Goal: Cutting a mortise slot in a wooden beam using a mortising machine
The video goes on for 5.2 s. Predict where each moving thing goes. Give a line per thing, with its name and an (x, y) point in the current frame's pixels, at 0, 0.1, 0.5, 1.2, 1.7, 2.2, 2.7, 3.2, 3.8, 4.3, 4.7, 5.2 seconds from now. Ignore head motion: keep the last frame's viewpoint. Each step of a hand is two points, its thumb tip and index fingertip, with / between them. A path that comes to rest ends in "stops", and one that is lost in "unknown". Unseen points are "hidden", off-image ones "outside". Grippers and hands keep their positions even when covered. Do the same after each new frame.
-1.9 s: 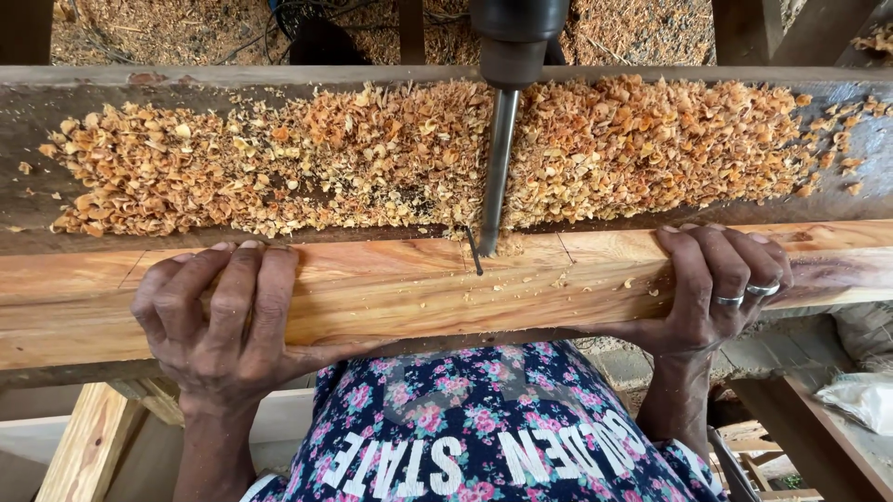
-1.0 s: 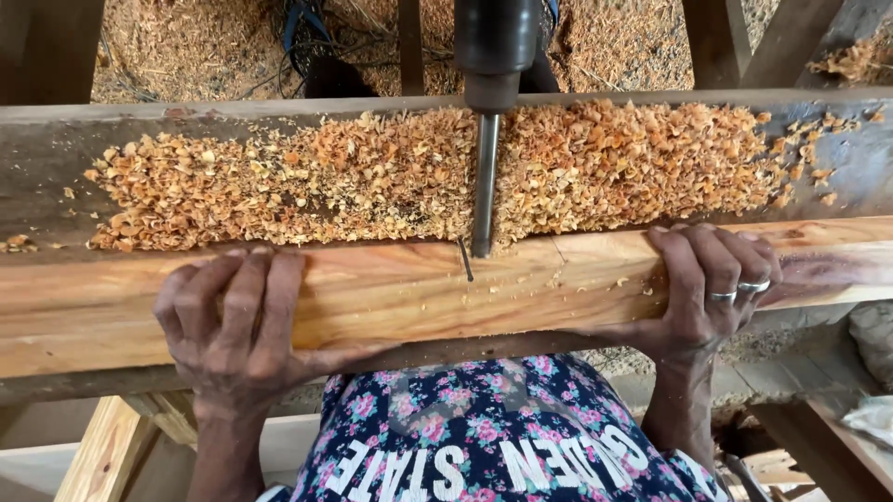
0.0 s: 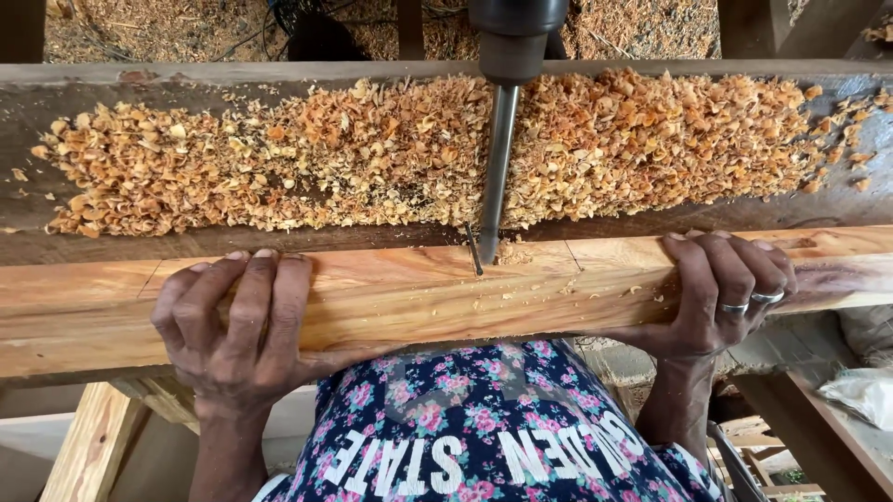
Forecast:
long wooden beam: (463, 294) (463, 294) (465, 291) (465, 279) (462, 288) (454, 299) (453, 287) (443, 318) (436, 290) (428, 303) (444, 294) (466, 281)
left hand: (368, 331)/(293, 256) (350, 313)/(294, 256) (390, 343)/(298, 255) (391, 333)/(292, 237) (386, 346)/(286, 243) (372, 348)/(288, 273) (381, 340)/(280, 252) (368, 375)/(269, 266) (361, 378)/(238, 270) (366, 372)/(232, 269) (360, 358)/(250, 266) (397, 341)/(288, 237)
right hand: (591, 328)/(672, 245) (598, 328)/(673, 243) (598, 327)/(677, 235) (612, 307)/(686, 217) (601, 317)/(687, 225) (574, 334)/(658, 253) (579, 325)/(667, 237) (580, 346)/(668, 241) (573, 298)/(667, 208) (563, 328)/(670, 222) (610, 326)/(694, 221) (609, 331)/(698, 216)

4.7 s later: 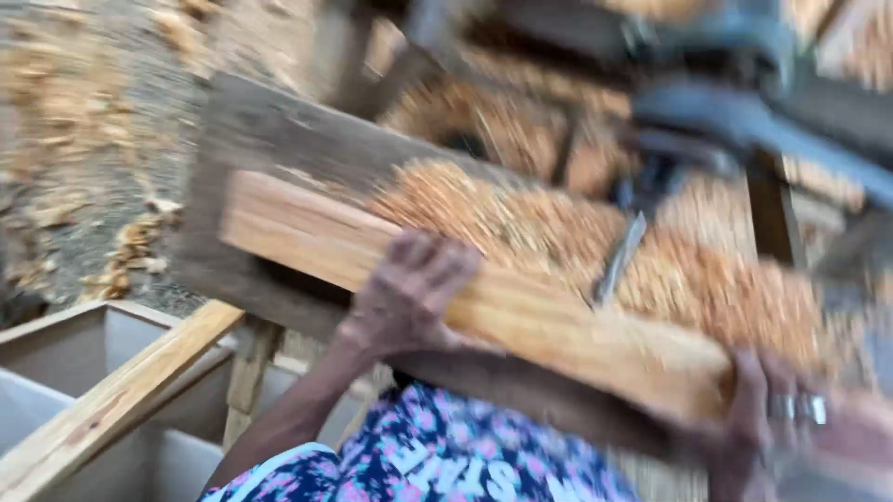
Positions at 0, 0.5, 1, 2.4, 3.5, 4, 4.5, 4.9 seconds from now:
long wooden beam: (558, 336) (568, 341) (562, 340) (546, 401) (532, 396) (533, 402) (536, 407) (539, 393)
left hand: (500, 345)/(472, 260) (509, 362)/(475, 265) (494, 363)/(461, 264) (569, 492)/(570, 470) (525, 260)/(510, 254) (546, 318)/(541, 305) (489, 263)/(493, 226) (470, 411)/(444, 321)
right hand: (667, 416)/(737, 361) (664, 426)/(739, 366) (643, 428)/(727, 370) (580, 450)/(652, 402) (558, 447)/(644, 412) (581, 466)/(688, 427) (589, 469)/(695, 429) (638, 461)/(707, 416)

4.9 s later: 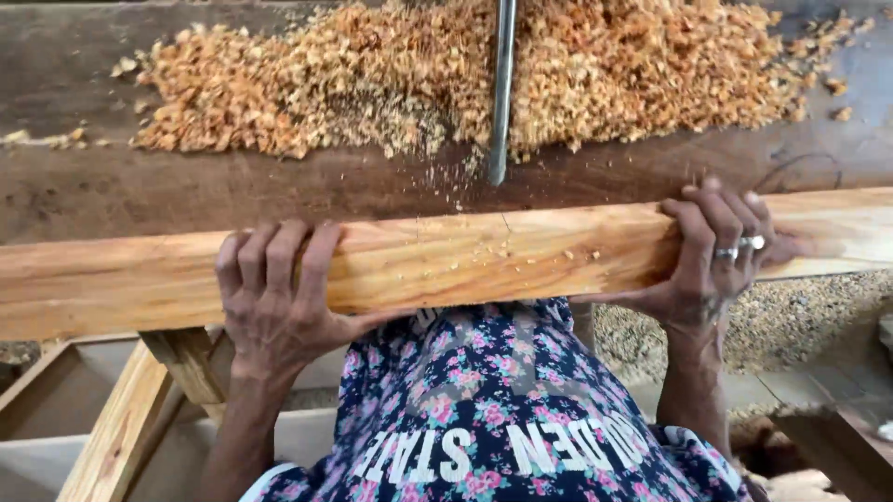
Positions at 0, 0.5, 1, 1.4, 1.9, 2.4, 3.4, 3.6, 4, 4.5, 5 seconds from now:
long wooden beam: (474, 259) (462, 233) (462, 225) (462, 221) (446, 209) (460, 240) (469, 209) (468, 202) (465, 196) (465, 189) (467, 200)
left hand: (411, 309)/(333, 227) (407, 285)/(336, 204) (406, 280)/(336, 197) (406, 272)/(334, 192) (394, 270)/(309, 190) (393, 310)/(324, 201) (377, 211)/(349, 175) (376, 208)/(350, 171) (374, 200)/(347, 163) (374, 192)/(346, 151) (371, 187)/(347, 152)
right hand: (602, 285)/(669, 203) (636, 241)/(686, 177) (661, 217)/(691, 169) (635, 226)/(691, 164) (635, 197)/(692, 117) (594, 243)/(674, 169) (583, 247)/(663, 154) (589, 238)/(663, 148) (589, 232)/(663, 141) (609, 219)/(668, 130) (582, 237)/(670, 137)

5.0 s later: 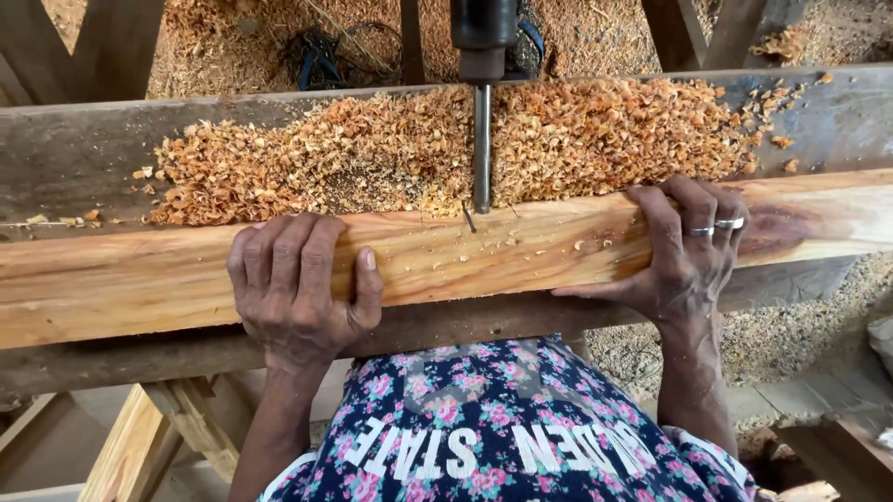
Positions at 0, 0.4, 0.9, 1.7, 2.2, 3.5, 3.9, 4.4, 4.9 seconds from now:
long wooden beam: (452, 255) (454, 293) (452, 278) (453, 263) (453, 255) (451, 266) (451, 251) stops
left hand: (362, 250)/(338, 219) (371, 296)/(345, 269) (371, 283)/(348, 260) (370, 268)/(347, 245) (372, 262)/(347, 237) (370, 268)/(347, 247) (367, 252)/(342, 231) (367, 246)/(336, 223) (365, 254)/(341, 231)
right hand: (562, 282)/(635, 189) (554, 327)/(619, 242) (570, 308)/(622, 231) (568, 297)/(628, 217) (593, 264)/(631, 207) (574, 293)/(627, 213) (584, 270)/(632, 195) (586, 266)/(639, 191) (580, 284)/(636, 193)

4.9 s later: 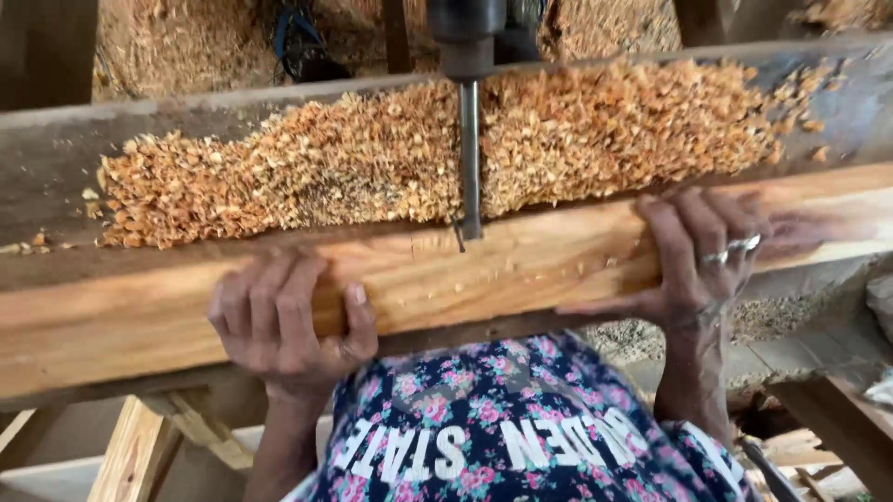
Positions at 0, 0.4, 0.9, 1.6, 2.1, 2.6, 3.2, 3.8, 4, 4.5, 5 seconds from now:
long wooden beam: (441, 276) (444, 274) (441, 307) (426, 303) (427, 296) (429, 294) (421, 293) (421, 292) (421, 290) stops
left hand: (349, 288)/(321, 262) (355, 277)/(325, 250) (350, 313)/(323, 288) (331, 315)/(307, 293) (330, 306)/(306, 285) (330, 304)/(306, 283) (321, 305)/(297, 284) (319, 301)/(296, 280) (320, 302)/(296, 281) (317, 299)/(297, 280) (316, 295)/(295, 272)
right hand: (583, 308)/(647, 206) (594, 306)/(651, 199) (566, 338)/(637, 233) (563, 328)/(613, 238) (563, 328)/(617, 232) (543, 331)/(619, 237) (566, 316)/(612, 228) (568, 316)/(613, 226) (572, 309)/(613, 226) (545, 330)/(614, 230) (544, 326)/(615, 228)

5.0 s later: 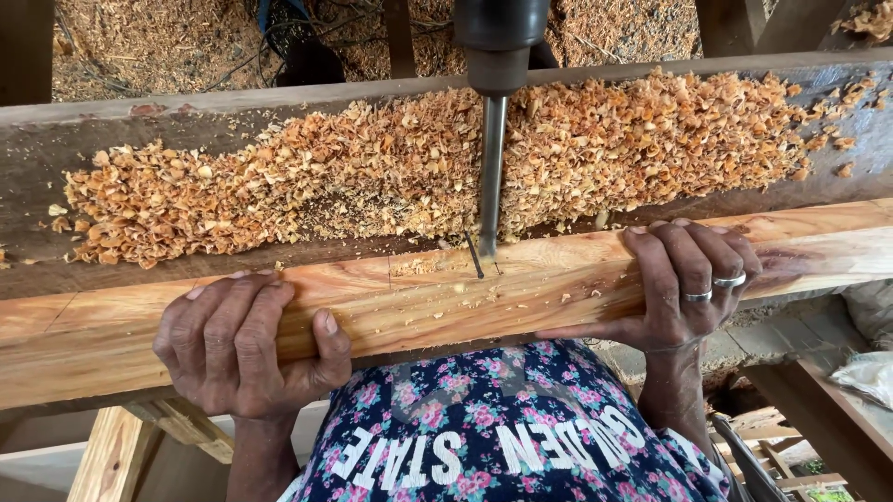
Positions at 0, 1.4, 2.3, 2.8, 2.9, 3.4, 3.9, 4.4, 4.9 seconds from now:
long wooden beam: (424, 300) (422, 288) (435, 319) (435, 304) (436, 305) (435, 301) stops
left hand: (313, 316)/(289, 290) (306, 297)/(278, 270) (330, 334)/(308, 312) (328, 320)/(306, 297) (329, 318)/(304, 296) (329, 318)/(304, 294) (328, 314)/(302, 291) (327, 309)/(301, 287) (324, 307)/(298, 282)
right hand: (554, 341)/(632, 240) (591, 324)/(643, 211) (577, 353)/(633, 255) (558, 343)/(637, 248) (558, 344)/(637, 247) (586, 341)/(638, 237) (589, 331)/(639, 233) (600, 318)/(644, 227) (594, 325)/(645, 223)

